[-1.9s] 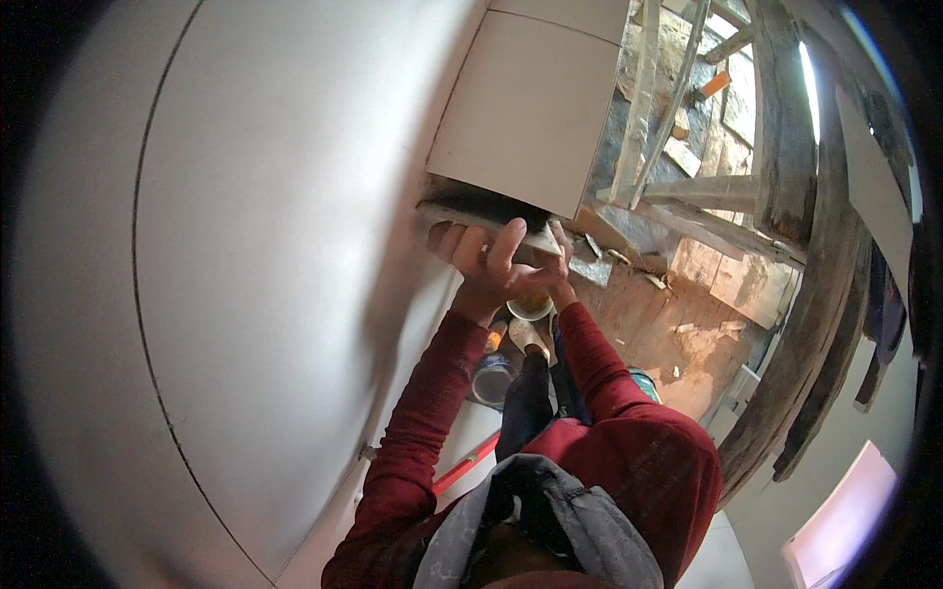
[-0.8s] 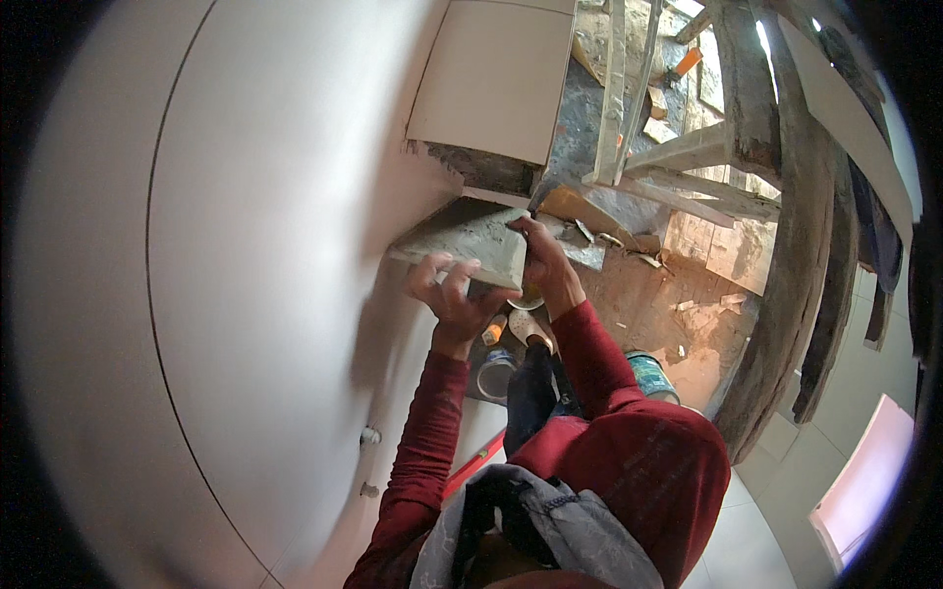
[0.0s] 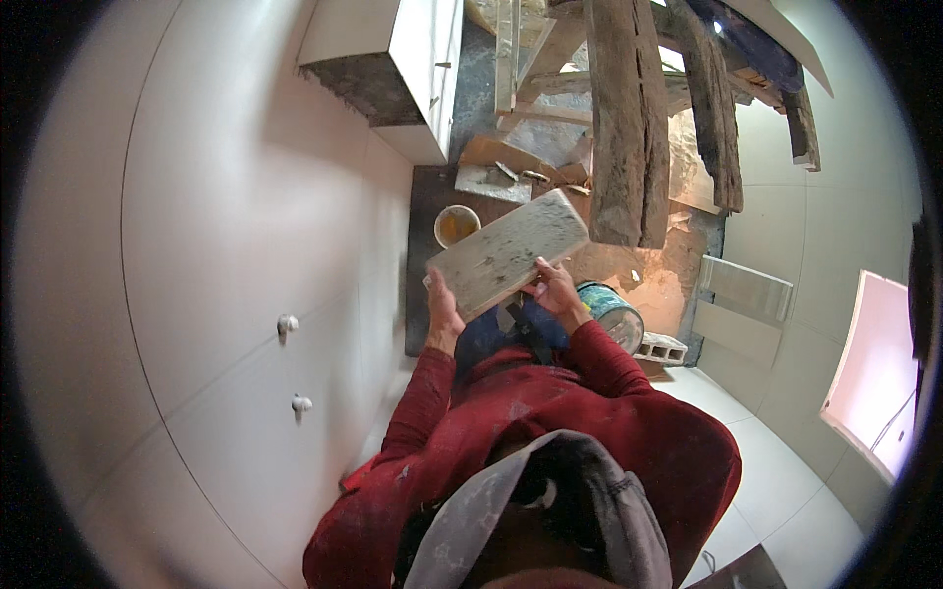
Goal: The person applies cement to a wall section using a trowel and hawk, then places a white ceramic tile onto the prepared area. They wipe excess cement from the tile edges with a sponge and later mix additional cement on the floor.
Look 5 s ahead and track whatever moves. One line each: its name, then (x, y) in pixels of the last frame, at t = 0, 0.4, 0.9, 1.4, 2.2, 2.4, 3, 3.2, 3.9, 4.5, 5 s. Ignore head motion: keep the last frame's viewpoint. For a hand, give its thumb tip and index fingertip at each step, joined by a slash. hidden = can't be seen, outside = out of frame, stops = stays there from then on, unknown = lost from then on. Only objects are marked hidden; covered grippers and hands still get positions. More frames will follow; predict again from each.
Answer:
rectangular ceramic tile with ribbed back: (507, 253) (582, 256) (494, 288) (501, 306) (502, 295) (492, 297) (490, 291) (488, 284) (545, 271) (658, 217) (718, 166)
pointed cement trowel: (526, 174) (526, 174) (526, 174) (526, 174) (547, 197) (541, 198) (558, 202) (593, 208) (712, 298) (746, 249) (777, 169)
cement-covered rectangular hawk: (491, 183) (491, 183) (491, 183) (491, 183) (491, 183) (479, 182) (494, 189) (527, 194) (695, 251) (769, 206) (795, 129)
left hand: (428, 269)/(455, 264) (504, 252)/(516, 264) (454, 313)/(466, 322) (470, 349)/(483, 355) (462, 334)/(466, 343) (448, 342)/(457, 349) (449, 334)/(460, 342) (447, 325)/(460, 337) (487, 276)/(495, 295) (628, 208)/(619, 238) (702, 150)/(686, 170)
right hand: (539, 259)/(534, 257) (607, 291)/(600, 282) (622, 274)/(619, 246) (543, 192)/(541, 186) (542, 203)/(545, 206) (533, 201)/(533, 203) (549, 207)/(552, 204) (588, 210)/(592, 207) (704, 280)/(700, 280) (724, 233)/(726, 236) (754, 153)/(757, 156)

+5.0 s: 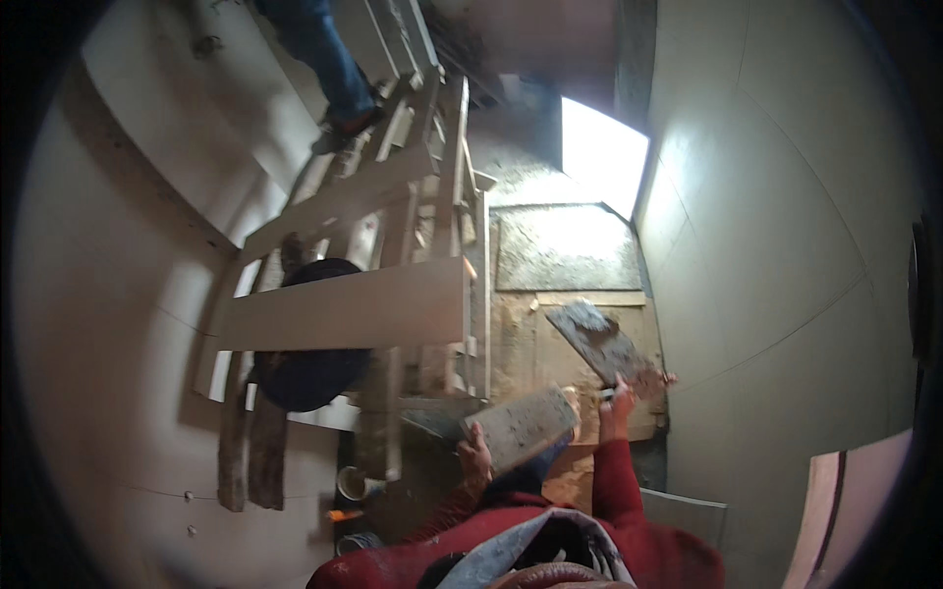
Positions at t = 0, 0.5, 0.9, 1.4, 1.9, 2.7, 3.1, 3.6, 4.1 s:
rectangular ceramic tile with ribbed back: (520, 427) (547, 285) (542, 199) (508, 129) (493, 94) (566, 52) (587, 62) (611, 102) (619, 112)
pointed cement trowel: (639, 386) (655, 238) (620, 145) (582, 92) (575, 91) (643, 77) (669, 104) (667, 131) hidden
cement-covered rectangular hawk: (597, 343) (605, 197) (573, 118) (537, 70) (547, 62) (619, 51) (641, 80) (639, 110) hidden
left hand: (471, 423)/(476, 442) (508, 291)/(522, 309) (510, 205)/(513, 220) (489, 128)/(490, 144) (475, 83)/(475, 98) (554, 45)/(549, 53) (574, 48)/(575, 59) (600, 83)/(600, 95) (619, 110)/(619, 118)
right hand: (618, 374)/(622, 376) (639, 238)/(644, 237) (601, 147)/(603, 147) (564, 100)/(564, 101) (565, 90)/(570, 92) (630, 79)/(634, 80) (661, 104)/(664, 108) (660, 132)/(663, 136) (633, 113)/(632, 116)

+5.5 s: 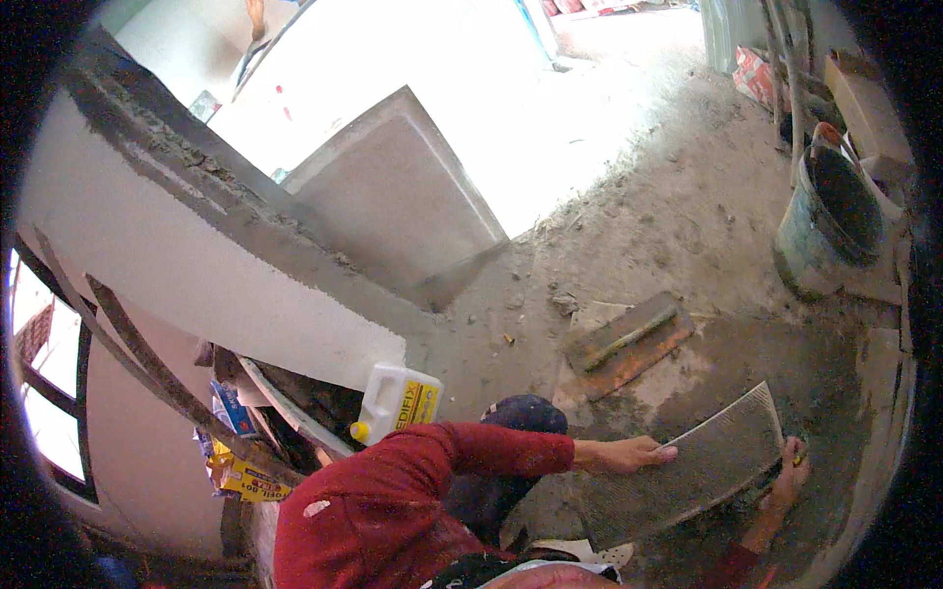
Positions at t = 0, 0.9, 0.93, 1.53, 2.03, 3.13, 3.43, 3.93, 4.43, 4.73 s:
rectangular ceramic tile with ribbed back: (685, 468) (668, 395) (670, 394) (685, 400) (662, 432) (680, 408) (711, 416) (711, 403) (694, 377) (682, 379)
pointed cement trowel: (793, 459) (752, 535) (757, 529) (708, 529) (718, 528) (714, 535) (695, 532) (667, 554) (709, 574) (711, 556)
left hand: (673, 449)/(672, 476) (659, 369)/(658, 381) (660, 369)/(658, 380) (674, 379)/(672, 390) (668, 398)/(667, 417) (671, 390)/(667, 401) (702, 415)/(691, 435) (704, 376)/(711, 391) (672, 361)/(676, 372) (665, 360)/(668, 372)
right hand: (788, 445)/(790, 442) (731, 567)/(740, 567) (734, 559)/(743, 560) (692, 553)/(676, 552) (705, 536)/(701, 543) (686, 559)/(676, 556) (655, 546)/(674, 542) (629, 572)/(639, 570) (698, 576)/(709, 576) (690, 569)/(694, 575)

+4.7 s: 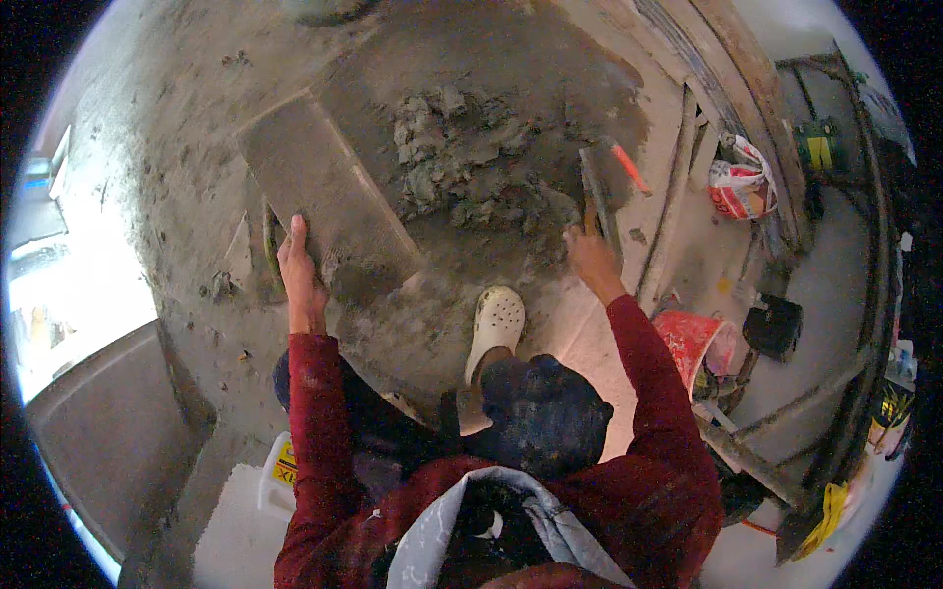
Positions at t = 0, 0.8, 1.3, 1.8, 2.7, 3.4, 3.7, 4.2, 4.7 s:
rectangular ceramic tile with ribbed back: (330, 199) (373, 194) (384, 199) (409, 196) (389, 181) (373, 173) stops
pointed cement trowel: (560, 211) (509, 258) (494, 244) (500, 243) (500, 225) (502, 261) (454, 238) (456, 231) (467, 218)
left hand: (298, 216)/(318, 211) (339, 201)/(357, 204) (346, 200)/(368, 198) (367, 195)/(392, 196) (353, 196)/(375, 201) (349, 181)/(369, 202) (351, 183)/(373, 200) (343, 189)/(370, 198) (336, 191)/(368, 187)
right hand: (563, 236)/(572, 232) (505, 281)/(512, 263) (507, 280)/(510, 263) (531, 267)/(528, 252) (540, 282)/(540, 258) (555, 295)/(550, 273) (524, 268)/(515, 239) (537, 249)/(523, 225) (534, 229)/(527, 207)

